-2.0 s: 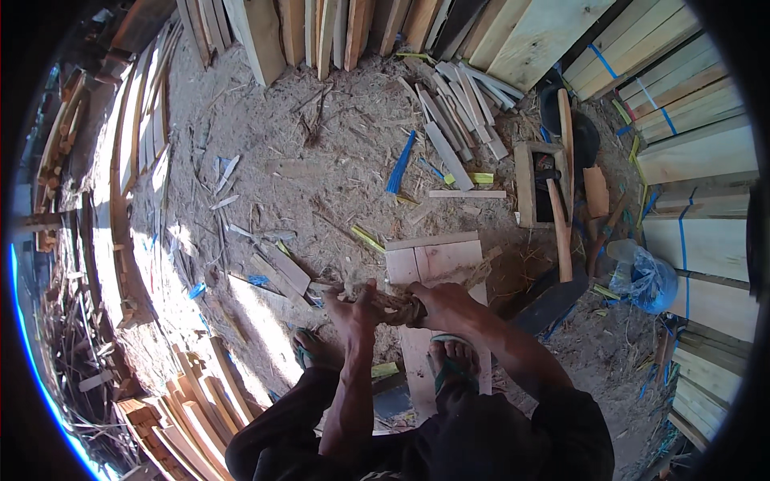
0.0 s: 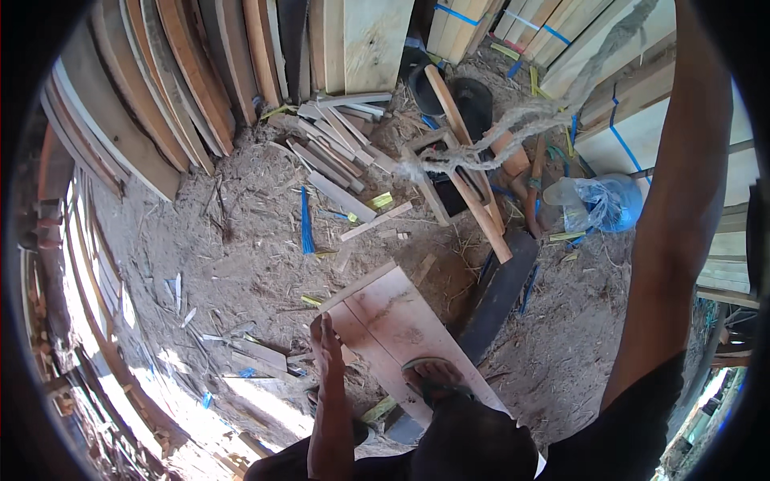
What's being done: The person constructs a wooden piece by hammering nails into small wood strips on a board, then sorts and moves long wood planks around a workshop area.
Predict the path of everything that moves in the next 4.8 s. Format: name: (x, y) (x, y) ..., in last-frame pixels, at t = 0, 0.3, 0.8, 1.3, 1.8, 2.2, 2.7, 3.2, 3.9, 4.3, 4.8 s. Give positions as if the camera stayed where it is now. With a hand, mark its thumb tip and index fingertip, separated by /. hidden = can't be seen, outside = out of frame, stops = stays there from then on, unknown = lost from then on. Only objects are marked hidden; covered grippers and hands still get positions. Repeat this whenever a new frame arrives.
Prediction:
coiled grey rope: hidden (508, 62) (428, 84) stops
long wide pinkish plank: (415, 355) (415, 355) (415, 355) (415, 355) (415, 355) (473, 436) (412, 469) outside outside hidden hidden
left hand: (323, 318)/(328, 316) (332, 323)/(339, 325) (332, 323)/(344, 327) (307, 304)/(309, 317) (347, 379)/(345, 386) (419, 415)/(426, 418) (426, 420)/(425, 416) (456, 457)/(440, 432) unknown

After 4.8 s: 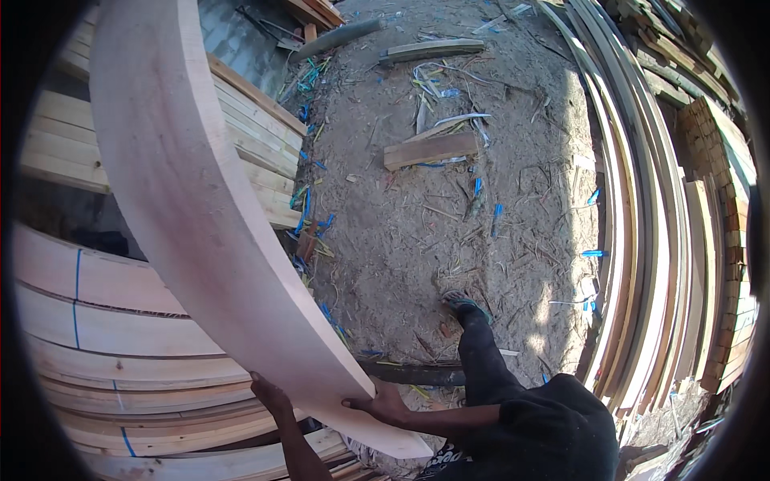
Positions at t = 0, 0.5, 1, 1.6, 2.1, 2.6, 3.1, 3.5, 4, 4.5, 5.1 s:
long wide pinkish plank: (229, 271) (425, 237) (456, 242) (452, 326) (437, 369) (412, 375) (406, 402) stops
left hand: (250, 372)/(265, 364) (384, 243)/(385, 261) (417, 230)/(417, 241) (425, 424)/(431, 428) (417, 443)/(424, 446) (418, 413)/(420, 413) (462, 410)/(463, 407) (474, 421)/(476, 416) (439, 426)/(444, 423) (432, 440)/(436, 437) (420, 432)/(421, 427)
right hand: (347, 402)/(354, 384) (417, 274)/(423, 278) (445, 249)/(450, 256) (486, 254)/(491, 248) (502, 349)/(506, 343) (444, 393)/(442, 386) (418, 400)/(417, 391) (392, 383)/(392, 375) (376, 426)/(370, 422) (374, 430)/(369, 429) (375, 432)/(369, 430)

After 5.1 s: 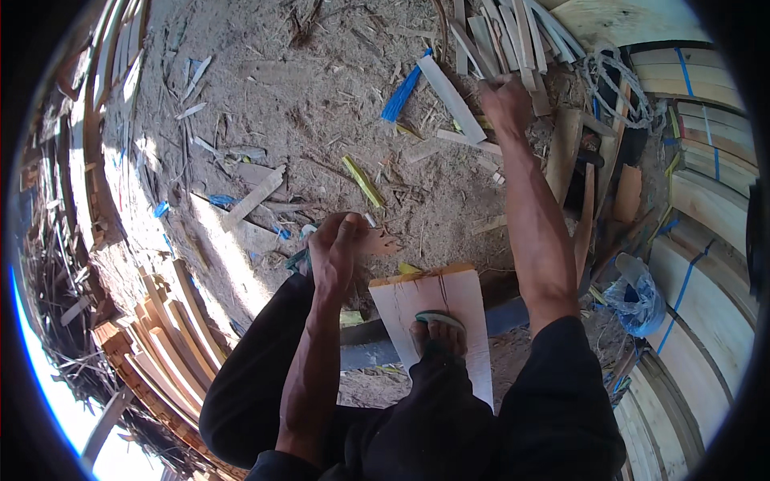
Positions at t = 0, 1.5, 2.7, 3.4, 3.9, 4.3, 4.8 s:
short thin wood strip: (487, 70) (437, 271) (464, 265) (422, 272) (415, 273) (422, 272) (422, 272)
left hand: (352, 215)/(361, 217) (398, 283)/(401, 270) (452, 270)/(451, 255) (454, 267)/(455, 256) (460, 257)/(458, 251) (458, 242)/(460, 238) (463, 242)/(459, 247)
right hand: (483, 84)/(502, 82) (475, 274)/(466, 260) (476, 264)/(471, 253) (576, 184)/(577, 181) (573, 193)/(575, 189) (468, 244)/(468, 246) (579, 228)/(600, 217)

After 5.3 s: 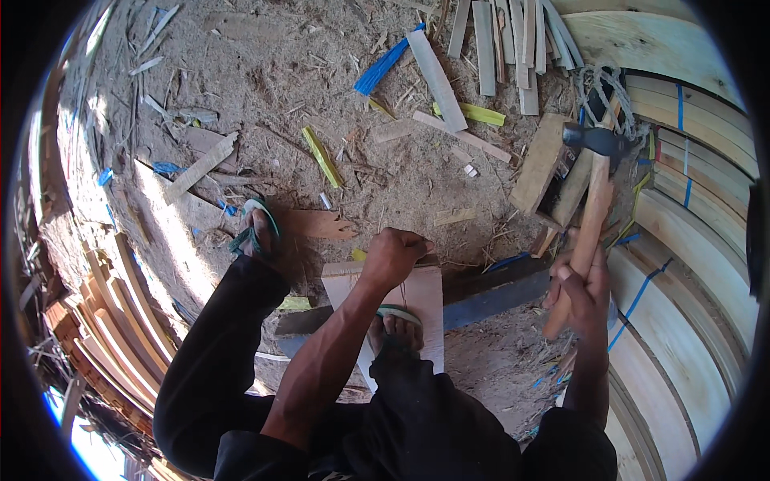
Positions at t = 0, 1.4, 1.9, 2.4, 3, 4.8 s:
wooden-handled hammer: (590, 222) (508, 126) (503, 175) (490, 260) (489, 269) (463, 283)
left hand: (432, 246)/(424, 246) (415, 234)/(409, 218) (392, 211)/(391, 200) (391, 206)/(387, 197) (387, 206)/(387, 197) (507, 188)/(503, 179)
right hand: (564, 262)/(571, 230) (518, 182)/(521, 119) (506, 241)/(504, 190) (499, 259)/(485, 198) (492, 293)/(485, 239) (454, 296)/(458, 291)

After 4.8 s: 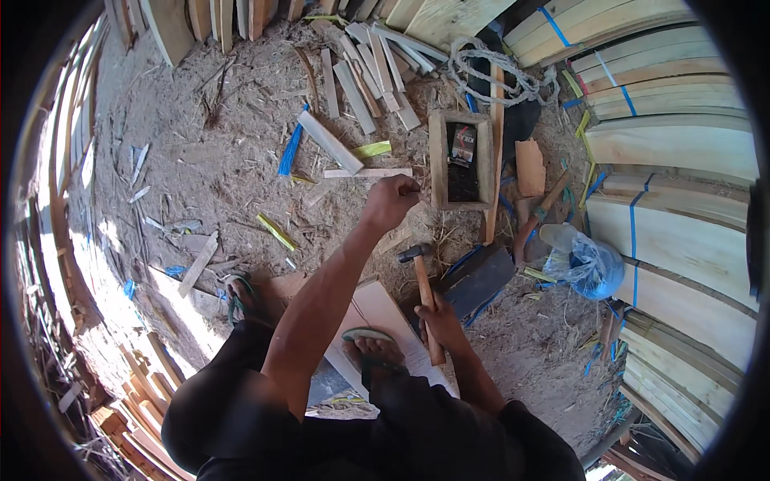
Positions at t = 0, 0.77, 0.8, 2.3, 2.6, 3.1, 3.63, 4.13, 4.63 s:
wooden-handled hammer: (425, 295) (334, 262) (327, 264) (289, 243) (276, 173) (305, 296) (320, 289) (395, 225) (410, 213)
left hand: (419, 197)/(415, 192) (310, 298)/(316, 300) (311, 299)/(317, 300) (289, 307)/(323, 311) (285, 314)/(319, 319) (284, 309)/(319, 313) (281, 309)/(309, 299) (334, 286)/(324, 302) (350, 281)/(336, 297)
right hand: (420, 308)/(425, 304) (351, 289)/(350, 258) (346, 289)/(345, 258) (294, 251)/(298, 220) (275, 213)/(282, 177) (311, 292)/(301, 259) (327, 299)/(320, 270) (404, 245)/(394, 208) (417, 267)/(422, 252)

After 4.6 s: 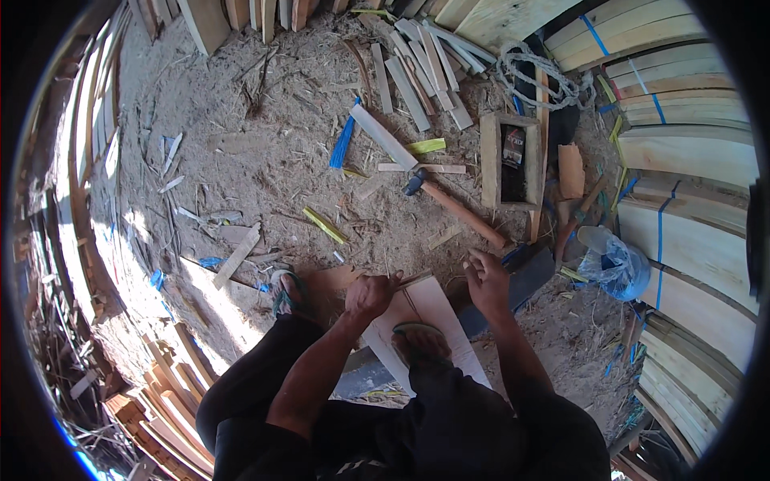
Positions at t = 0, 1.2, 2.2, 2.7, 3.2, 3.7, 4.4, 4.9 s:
long wide pinkish plank: (423, 337) (423, 337) (473, 466) outside outside hidden hidden hidden
left hand: (401, 276)/(386, 292) (332, 272)/(314, 272) outside/(488, 480) outside outside unknown
right hand: (468, 264)/(473, 249) outside (461, 477)/(459, 461) (473, 468)/(470, 457) outside unknown

